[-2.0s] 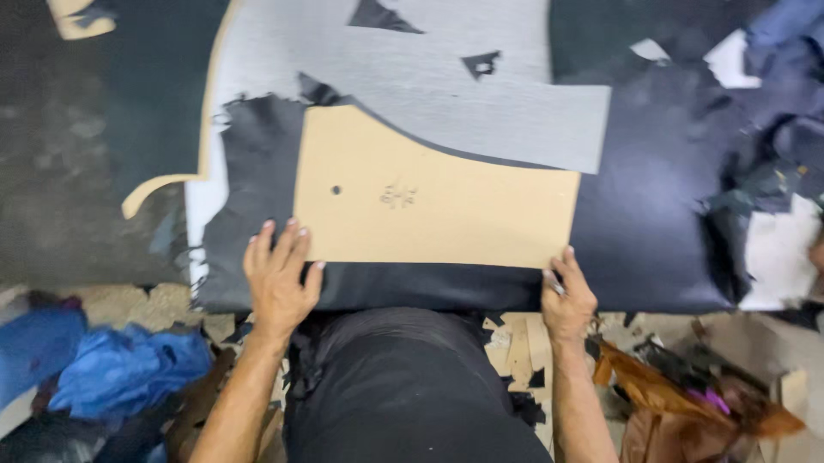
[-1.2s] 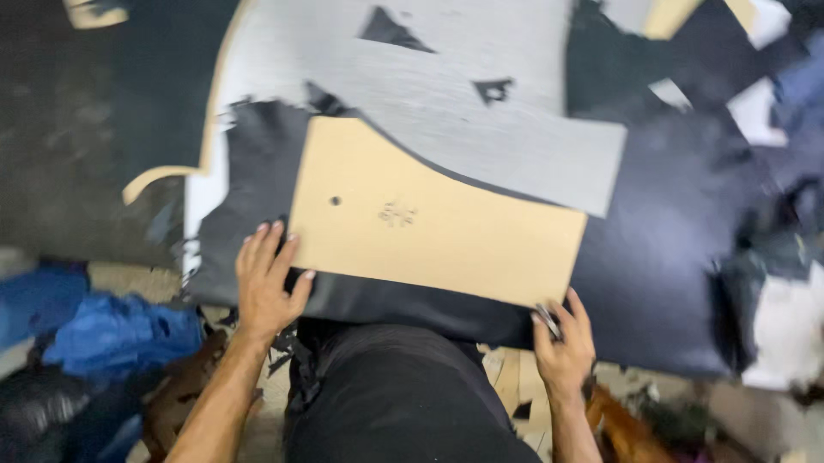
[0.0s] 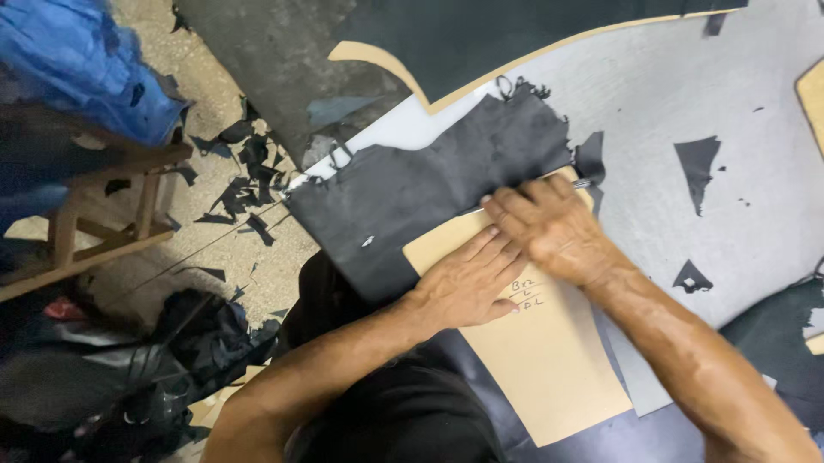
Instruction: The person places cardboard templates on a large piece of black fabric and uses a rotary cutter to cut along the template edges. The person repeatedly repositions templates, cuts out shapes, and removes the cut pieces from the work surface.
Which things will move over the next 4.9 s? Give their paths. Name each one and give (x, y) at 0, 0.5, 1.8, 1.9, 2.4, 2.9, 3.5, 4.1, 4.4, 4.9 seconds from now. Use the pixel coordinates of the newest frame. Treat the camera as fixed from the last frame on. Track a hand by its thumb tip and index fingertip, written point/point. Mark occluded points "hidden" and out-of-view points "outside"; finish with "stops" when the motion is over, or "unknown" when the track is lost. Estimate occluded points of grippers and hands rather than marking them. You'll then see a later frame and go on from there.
metal cutting knife: (509, 199) (584, 191) (648, 440) (654, 454) (630, 442) outside outside (417, 272) (471, 343) (569, 452)
left hand: (516, 307)/(527, 250) (533, 297)/(557, 223) (540, 316)/(585, 233) (542, 313)/(586, 234) (568, 456)/(638, 434) (581, 445)/(641, 429) (498, 336)/(536, 332) (485, 230)/(532, 246) (480, 228)/(532, 245) (466, 258)/(527, 225)
right hand: (522, 227)/(501, 198) (606, 213)/(599, 190) (640, 462)/(653, 435) outside/(665, 455) (622, 448)/(635, 441) outside outside (411, 308)/(421, 274) (472, 378)/(483, 348) outside/(579, 459)

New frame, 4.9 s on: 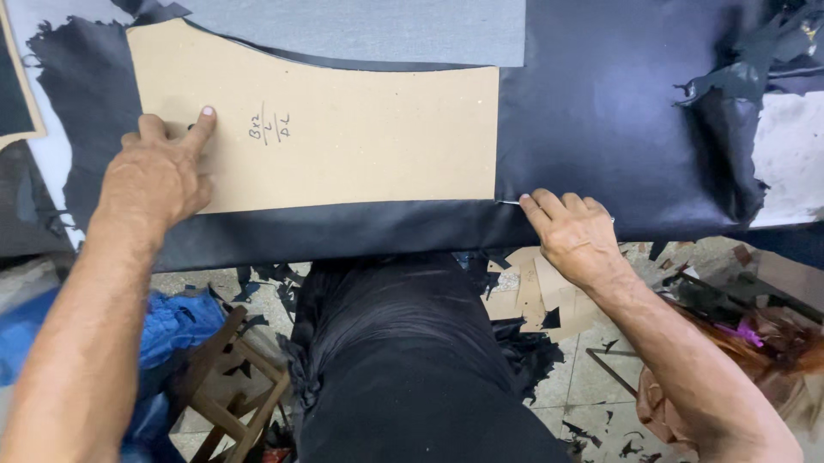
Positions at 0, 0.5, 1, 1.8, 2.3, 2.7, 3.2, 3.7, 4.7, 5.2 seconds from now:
large curved cardboard template: (313, 131) (377, 165) (356, 219) (480, 210) (309, 173) outside hidden outside outside outside
metal cutting knife: (518, 203) (562, 197) (541, 285) (677, 261) (577, 197) (553, 187) (500, 163) outside (471, 302) (579, 275)
large black leather hide: (605, 129) (605, 129) (605, 129) (605, 129) (605, 129) (605, 129) (605, 129) (605, 129) (605, 129) (646, 172)
large black leather panel: hidden (330, 129) (330, 129) (154, 128) (189, 140) outside hidden outside outside outside
small black leather scrap with hole: outside outside outside outside outside outside outside outside (444, 19) outside
left hand: (209, 181)/(209, 114) (268, 196)/(220, 141) (241, 184)/(200, 139) (181, 141)/(166, 115) (192, 130)/(158, 96) (38, 60)/(64, 30) outside (50, 69)/(14, 23) (424, 32)/outside outside
right hand: (551, 227)/(530, 198) (533, 196)/(534, 182) (513, 278)/(518, 264) (616, 247)/(621, 226) (539, 199)/(542, 186) (528, 167)/(527, 166) (481, 155)/(496, 158) outside (470, 309)/(476, 312) (576, 273)/(579, 270)

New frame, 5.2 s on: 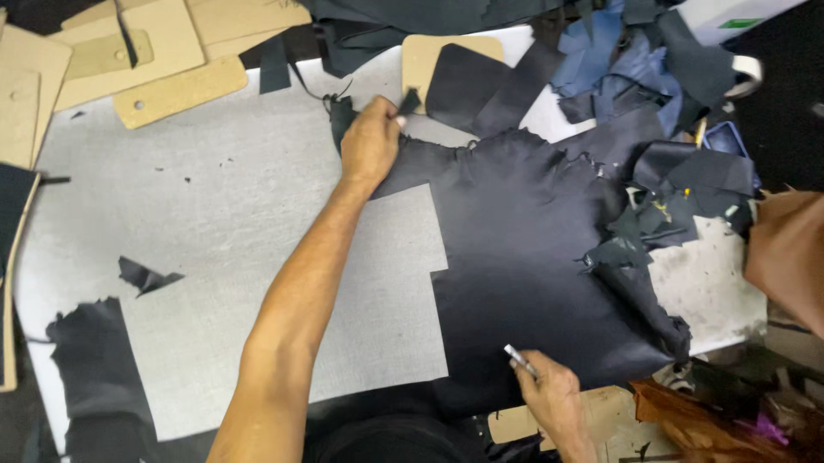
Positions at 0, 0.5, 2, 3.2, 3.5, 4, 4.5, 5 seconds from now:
metal cutting knife: (520, 360) (487, 187) (462, 157) (414, 266) (430, 261) (481, 226) (323, 243) (364, 212)
large black leather hide: (534, 270) (478, 225) (489, 257) (518, 265) stops
small rounded rectangular cardboard template: (180, 91) (180, 91) (180, 91) (301, 215) (334, 248) (342, 242) (352, 246) (352, 246)
left hand: (393, 123)/(384, 116) (242, 214)/(209, 207) (442, 265)/(423, 202) unknown
right hand: (517, 360)/(519, 356) (490, 199)/(495, 171) (446, 166)/(454, 152) (413, 261)/(415, 263) (416, 251)/(420, 253) (488, 237)/(474, 210) (350, 248)/(323, 240) (384, 216)/(368, 203)

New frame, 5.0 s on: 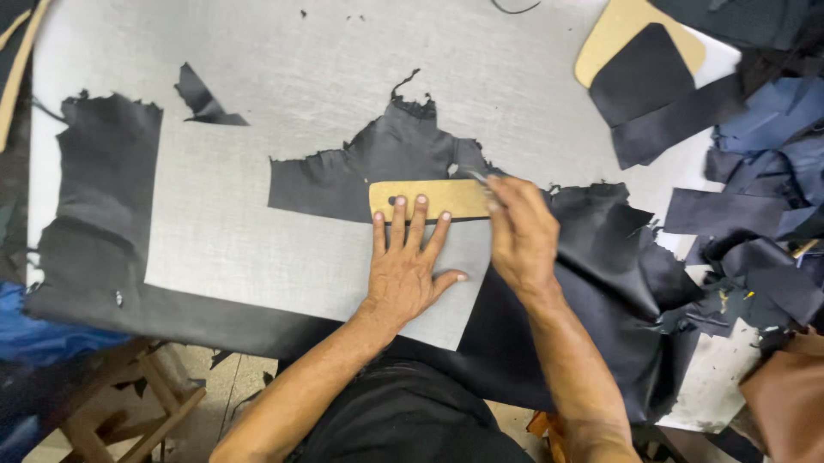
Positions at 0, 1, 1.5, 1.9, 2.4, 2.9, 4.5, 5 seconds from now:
metal cutting knife: (483, 183) (405, 184) (514, 200) (512, 241) (382, 227) (379, 234) hidden (461, 124)
small rounded rectangular cardboard template: (431, 199) (431, 199) (431, 199) (431, 199) (431, 199) (431, 199) (321, 65) (322, 44)
left hand: (465, 276)/(446, 212) (458, 278)/(436, 216) (474, 250)/(486, 190) (451, 218)/(491, 186) (458, 202)/(448, 194) (450, 199)/(454, 196) (296, 103)/(289, 60) (299, 162)/(288, 176)
right hand: (499, 198)/(496, 178) (443, 209)/(424, 178) (519, 217)/(524, 195) (509, 250)/(515, 227) (377, 243)/(382, 222) (396, 265)/(387, 241) unknown

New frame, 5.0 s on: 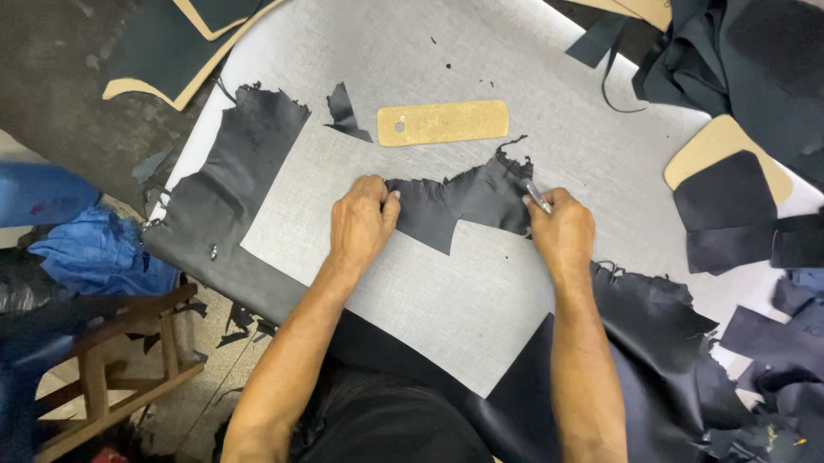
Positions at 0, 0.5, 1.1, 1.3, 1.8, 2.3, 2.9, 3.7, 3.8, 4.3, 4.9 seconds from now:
metal cutting knife: (537, 197) (436, 229) (465, 220) (495, 229) (516, 279) (500, 257) (508, 239) (387, 186) (450, 187) (427, 190) (320, 217)
small rounded rectangular cardboard template: (443, 122) (443, 122) (443, 122) (443, 122) (454, 114) (417, 122) (362, 201) (345, 196) stops
jagged black leather offcut: (466, 202) (366, 218) (348, 200) (342, 196) (346, 205) stops
left hand: (394, 190)/(381, 199) (299, 198)/(290, 198) (364, 273)/(365, 195) (396, 300)/(430, 228) (420, 160)/(442, 114) (368, 113)/(380, 108) (376, 268)/(363, 209) (382, 270)/(367, 210) (385, 264)/(370, 206) (388, 223)/(408, 179) (399, 201)/(395, 196)
right hand: (527, 199)/(540, 207) (443, 230)/(452, 227) (450, 215)/(467, 228) (483, 214)/(496, 228) (515, 261)/(516, 280) (504, 243)/(509, 261) (492, 234)/(512, 228) (408, 208)/(387, 181) (477, 217)/(450, 182) (428, 209)/(431, 186) (316, 224)/(323, 206)

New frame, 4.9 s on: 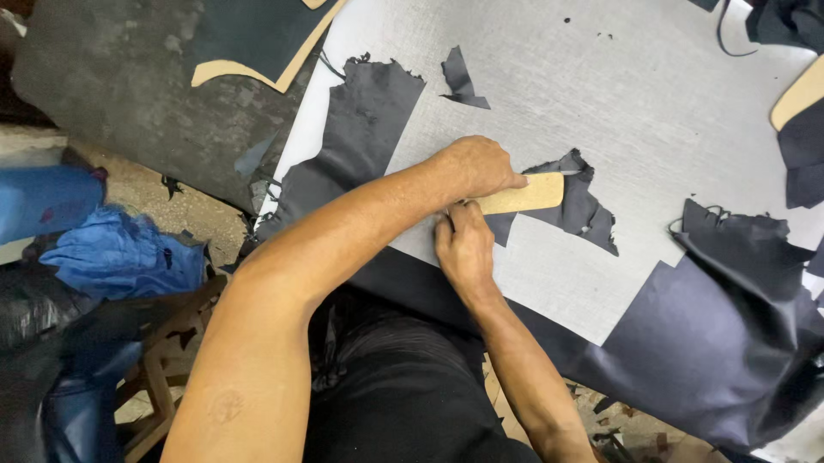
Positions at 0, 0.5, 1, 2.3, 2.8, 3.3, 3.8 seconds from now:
metal cutting knife: (448, 213) (459, 216) (572, 196) (663, 411) (723, 340) (563, 192) (560, 247)
small rounded rectangular cardboard template: (509, 195) (509, 195) (500, 170) outside outside hidden hidden
bent pointed black leather scrap: (460, 80) (460, 80) (460, 80) (460, 80) (460, 80) (460, 80) (473, 113)
black leather corner trimming: hidden hidden (489, 215) (489, 215) (503, 218) (506, 174) hidden
small black leather wedge: hidden hidden hidden (607, 231) (607, 231) (550, 196) hidden
left hand: (511, 187)/(497, 181) (497, 181)/(504, 178) (462, 190)/(502, 167) outside (521, 206)/(500, 174) (494, 183)/(497, 176) (480, 139)/(476, 140)
right hand: (445, 221)/(449, 203) (475, 236)/(461, 212) (586, 215)/(588, 199) (659, 408)/(654, 404) (721, 335)/(724, 327) (566, 203)/(570, 197) (551, 268)/(561, 268)

